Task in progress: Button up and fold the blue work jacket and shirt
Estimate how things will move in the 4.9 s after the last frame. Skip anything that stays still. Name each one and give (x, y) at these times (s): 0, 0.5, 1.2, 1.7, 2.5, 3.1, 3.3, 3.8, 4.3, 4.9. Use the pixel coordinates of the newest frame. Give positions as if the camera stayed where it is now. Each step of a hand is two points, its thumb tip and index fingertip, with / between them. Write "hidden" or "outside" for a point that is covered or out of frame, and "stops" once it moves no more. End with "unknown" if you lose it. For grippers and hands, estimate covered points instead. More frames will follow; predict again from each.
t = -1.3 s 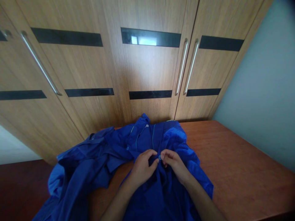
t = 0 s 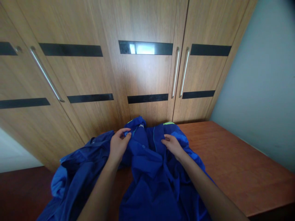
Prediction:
left hand: (132, 133)/(131, 130) (147, 125)/(148, 121) (153, 150)/(152, 152) (148, 148)/(148, 150) (151, 149)/(153, 150) (152, 149)/(156, 150) (154, 149)/(156, 151) (153, 151)/(155, 151) (154, 153)/(156, 153) (155, 153)/(159, 155)
right hand: (161, 141)/(162, 143) (156, 142)/(158, 146) (156, 149)/(156, 148) (156, 148)/(156, 148) (155, 149)/(155, 149) (156, 149)/(156, 149) (156, 152)/(154, 149) (156, 149)/(157, 151) (158, 147)/(158, 151) (157, 135)/(158, 139)

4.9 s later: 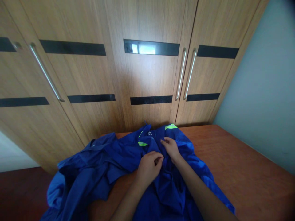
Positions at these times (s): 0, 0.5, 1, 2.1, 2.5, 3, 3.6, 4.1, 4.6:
left hand: (160, 159)/(164, 162) (152, 147)/(153, 147) (153, 147)/(154, 150) (157, 153)/(160, 153) (157, 151)/(158, 154) (156, 152)/(158, 157) (157, 157)/(159, 161) (158, 153)/(158, 160) (159, 156)/(161, 160)
right hand: (161, 139)/(163, 144) (166, 126)/(163, 129) (156, 157)/(156, 158) (162, 153)/(162, 153) (163, 151)/(161, 149) (163, 155)/(160, 150) (161, 155)/(161, 154) (161, 156)/(161, 156) (163, 153)/(164, 156)

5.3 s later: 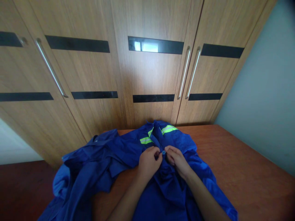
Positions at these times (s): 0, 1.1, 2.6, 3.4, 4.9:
left hand: (160, 154)/(161, 157) (151, 142)/(151, 145) (156, 147)/(155, 151) (153, 143)/(153, 145) (154, 147)/(156, 147)
right hand: (166, 148)/(166, 154) (152, 153)/(152, 152) (163, 141)/(165, 144) (159, 147)/(158, 148) (155, 153)/(156, 146)

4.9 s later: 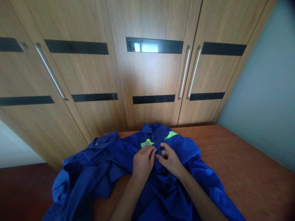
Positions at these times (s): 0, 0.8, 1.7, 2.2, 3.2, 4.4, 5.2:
left hand: (155, 150)/(157, 150) (156, 151)/(158, 149) (157, 151)/(159, 150) (164, 162)/(167, 163) (154, 157)/(157, 154) (155, 146)/(153, 145) (157, 148)/(154, 147)
right hand: (156, 156)/(157, 148) (160, 151)/(158, 151) (160, 148)/(160, 150) (164, 143)/(166, 148) (168, 145)/(166, 144) (161, 152)/(158, 146) (162, 149)/(159, 148)

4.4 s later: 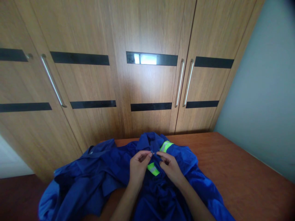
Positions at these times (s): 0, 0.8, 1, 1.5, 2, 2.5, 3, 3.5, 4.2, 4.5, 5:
left hand: (152, 155)/(150, 153) (154, 157)/(151, 156) (154, 157)/(153, 156) (154, 158)/(155, 157) (155, 157)/(154, 158) (155, 158)/(155, 156) (156, 159)/(154, 157) (154, 159)/(154, 156) (156, 159)/(156, 158) (155, 159)/(154, 159) (155, 161)/(155, 160)

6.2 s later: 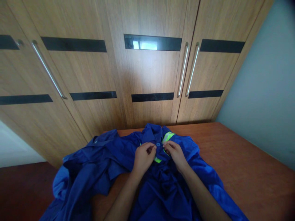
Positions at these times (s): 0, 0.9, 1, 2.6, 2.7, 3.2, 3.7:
blue work shirt with neon reflective stripe: (164, 180) (168, 175) (168, 176) (172, 177) (172, 176) (178, 169) (172, 167)
left hand: (155, 148)/(157, 149) (152, 131)/(148, 126) (152, 129)/(148, 125) (141, 132)/(142, 131) (137, 124)/(139, 124) (142, 104)/(140, 95) (141, 135)/(139, 132)
right hand: (164, 143)/(164, 148) (163, 130)/(161, 128) (162, 128)/(158, 125) (181, 130)/(179, 133) (183, 122)/(181, 128) (191, 86)/(191, 90) (182, 120)/(180, 117)

